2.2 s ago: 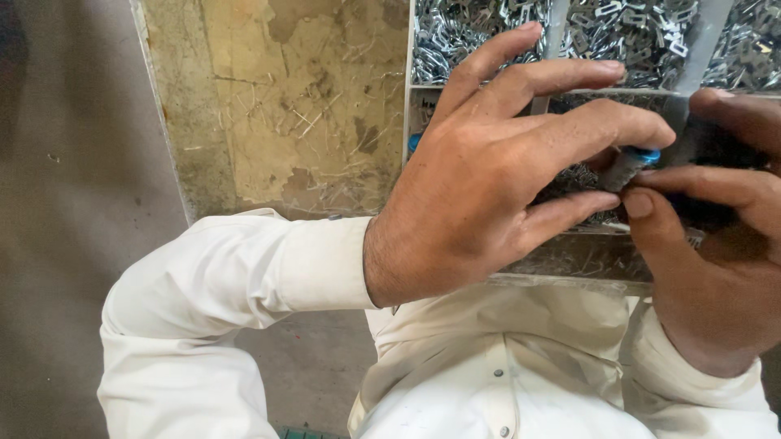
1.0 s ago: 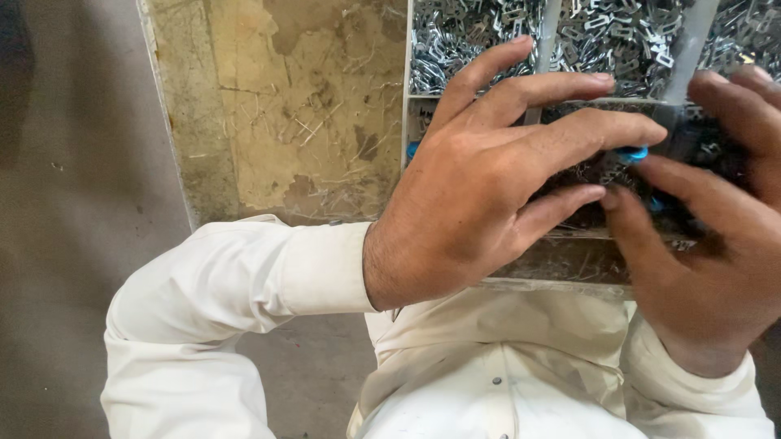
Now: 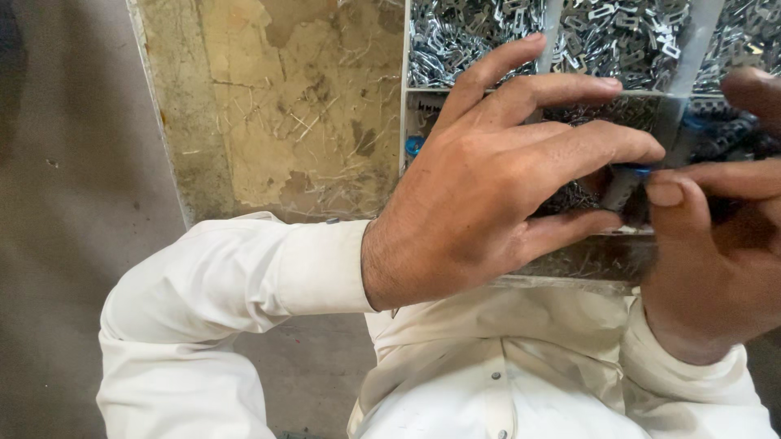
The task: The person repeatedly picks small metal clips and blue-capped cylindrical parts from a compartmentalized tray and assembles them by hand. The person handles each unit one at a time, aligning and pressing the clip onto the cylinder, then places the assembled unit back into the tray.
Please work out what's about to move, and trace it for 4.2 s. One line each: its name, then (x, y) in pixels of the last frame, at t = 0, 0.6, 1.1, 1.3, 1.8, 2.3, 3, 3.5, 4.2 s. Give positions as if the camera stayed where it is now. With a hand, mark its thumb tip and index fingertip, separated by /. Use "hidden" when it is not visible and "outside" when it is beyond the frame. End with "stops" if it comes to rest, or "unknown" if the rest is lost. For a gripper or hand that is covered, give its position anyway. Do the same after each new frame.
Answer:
grey lock cylinder with blue cap: (624, 185) (629, 162) (624, 173) (624, 175) (626, 184) (627, 187) (624, 124) (625, 348) (581, 312)
left hand: (613, 225)/(656, 151) (611, 198)/(666, 126) (602, 201)/(663, 132) (599, 208)/(658, 136) (611, 226)/(653, 143) (599, 217)/(664, 150) (604, 173)/(641, 84) (620, 376)/(638, 318) (573, 339)/(587, 291)
right hand: (648, 184)/(667, 184) (614, 191)/(648, 166) (642, 194)/(654, 179) (641, 198)/(659, 187) (649, 199)/(664, 192) (629, 188)/(664, 187) (694, 187)/(707, 164) outside outside

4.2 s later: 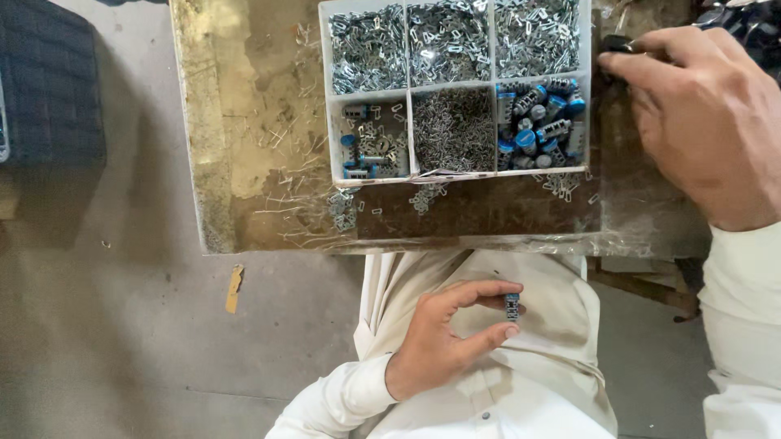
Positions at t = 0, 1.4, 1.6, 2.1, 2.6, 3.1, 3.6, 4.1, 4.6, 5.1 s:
grey lock cylinder with blue cap: (512, 307) (471, 295) (424, 280) (386, 270) (456, 277) (458, 278) (435, 274) (438, 272) (457, 276) (443, 279)
bunch of black-headed keys: (617, 45) (531, 181) stops
left hand: (510, 333)/(514, 289) (471, 320)/(471, 273) (425, 303)/(417, 258) (395, 289)/(379, 252) (459, 299)/(454, 254) (461, 302)/(458, 255) (441, 299)/(432, 254) (443, 294)/(434, 251) (459, 299)/(454, 252) (444, 302)/(437, 257)
right hand: (638, 96)/(625, 69) (559, 234)/(554, 208) (464, 271)/(452, 251) (430, 275)/(418, 254) (482, 283)/(488, 266) (475, 277)/(473, 263) (470, 245)/(461, 224) (480, 265)/(474, 250) (485, 276)/(492, 266) (461, 277)/(456, 265)

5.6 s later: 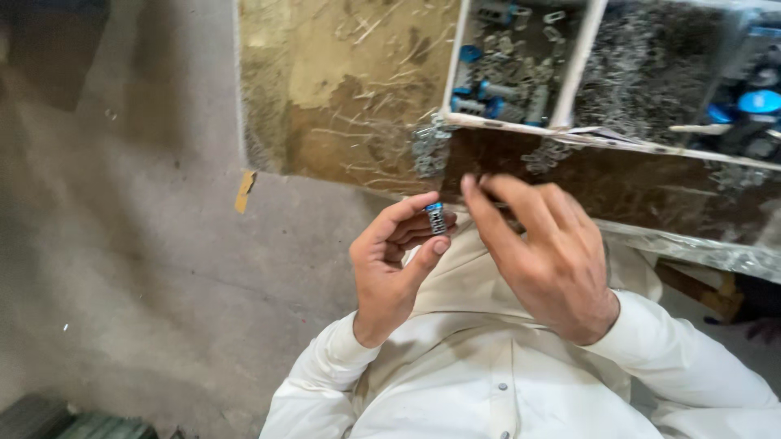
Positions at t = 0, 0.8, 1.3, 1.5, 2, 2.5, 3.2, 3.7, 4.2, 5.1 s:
grey lock cylinder with blue cap: (436, 218) (450, 220) (504, 238) (519, 241) (524, 240) (499, 230) (527, 240) (488, 230) (439, 220) (526, 242)
left hand: (448, 242)/(433, 196) (458, 244)/(447, 198) (508, 265)/(504, 212) (518, 268)/(518, 215) (521, 268)/(522, 213) (502, 259)/(496, 206) (526, 268)/(527, 212) (487, 259)/(483, 206) (446, 245)/(434, 199) (524, 269)/(526, 212)
right hand: (491, 224)/(470, 182) (508, 238)/(492, 215) (535, 249)/(541, 231) (550, 253)/(564, 242) (551, 241)/(554, 222) (545, 216)/(537, 196) (543, 248)/(560, 238) (519, 243)/(508, 215) (480, 218)/(477, 199) (554, 254)/(554, 241)

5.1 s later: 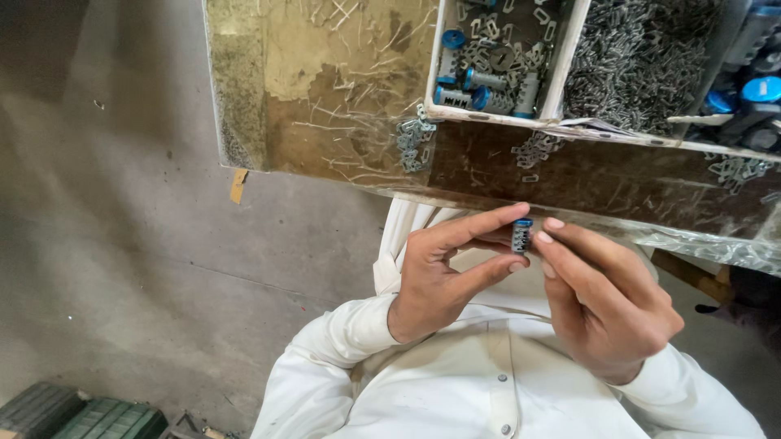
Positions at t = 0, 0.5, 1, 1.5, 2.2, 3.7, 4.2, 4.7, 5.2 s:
grey lock cylinder with blue cap: (521, 237) (533, 247) (540, 248) (550, 251) (546, 250) (561, 254) (539, 269) (531, 263) (525, 259)
grey lock cylinder with blue cap: (761, 91) (761, 91) (761, 91) (761, 91) (761, 91) (761, 91) (754, 100) (622, 266) hidden
bunch of black-headed keys: (753, 129) (753, 129) (753, 129) (753, 129) (753, 129) (753, 129) (742, 128) (644, 281) (596, 269)
left hand: (518, 265)/(521, 206) (532, 276)/(533, 220) (538, 279)/(540, 222) (547, 281)/(550, 224) (546, 282)/(547, 224) (549, 278)/(563, 232) (532, 287)/(540, 256) (520, 283)/(528, 252) (519, 277)/(530, 250)
right hand: (550, 250)/(550, 236) (685, 216)/(703, 192) (677, 221)/(693, 197) (677, 218)/(699, 195) (666, 220)/(705, 193) (578, 259)/(592, 235) (729, 177)/(778, 138) (655, 282)/(643, 269) (585, 265)/(595, 249)

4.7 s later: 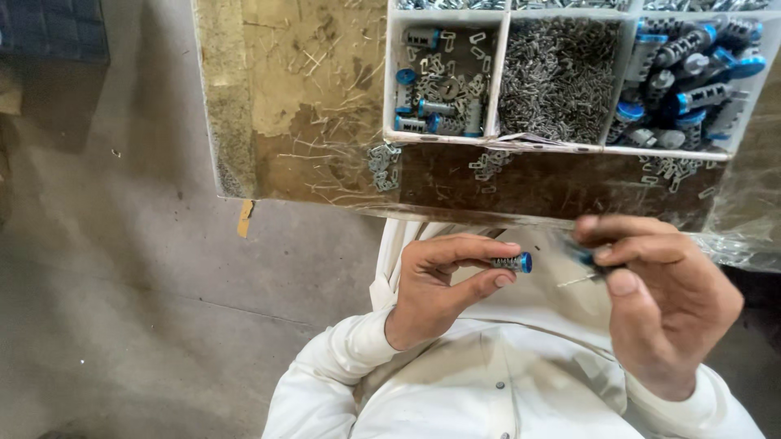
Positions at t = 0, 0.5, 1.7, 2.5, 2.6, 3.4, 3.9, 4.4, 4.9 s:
grey lock cylinder with blue cap: (581, 254) hidden (537, 268) (532, 261) (511, 231) outside outside outside outside
bunch of black-headed keys: (607, 268) (571, 263) hidden hidden hidden hidden hidden hidden hidden
left hand: (504, 281)/(509, 252) (504, 276)/(512, 251) (524, 279)/(537, 262) (528, 288)/(543, 225) (518, 264)/(524, 201) (567, 87)/outside (576, 94)/(611, 5) (570, 105)/(608, 11) (573, 102)/(616, 12)
right hand: (622, 271)/(613, 261) (565, 263)/(573, 247) (604, 275)/(627, 218) (552, 254)/(569, 223) (563, 224)/(583, 193) (606, 119)/(625, 77) (603, 127)/(623, 89) (599, 125)/(625, 99) (606, 130)/(633, 110)

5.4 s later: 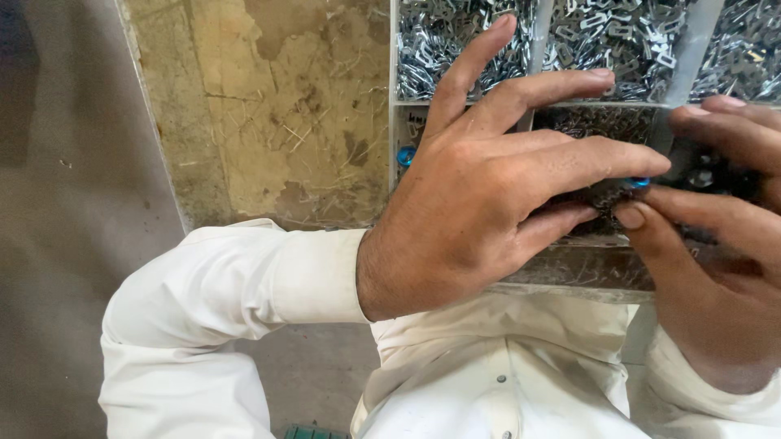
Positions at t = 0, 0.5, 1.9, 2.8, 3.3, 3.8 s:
left hand: (596, 219)/(661, 160) (601, 213)/(665, 170) (595, 229)/(651, 167) (596, 224)/(663, 174) (605, 221)/(658, 146) (607, 234)/(648, 155)
right hand: (612, 211)/(646, 197) (618, 212)/(648, 202) (634, 210)/(645, 207) (632, 214)/(653, 213) (614, 219)/(644, 197) (637, 208)/(653, 207)

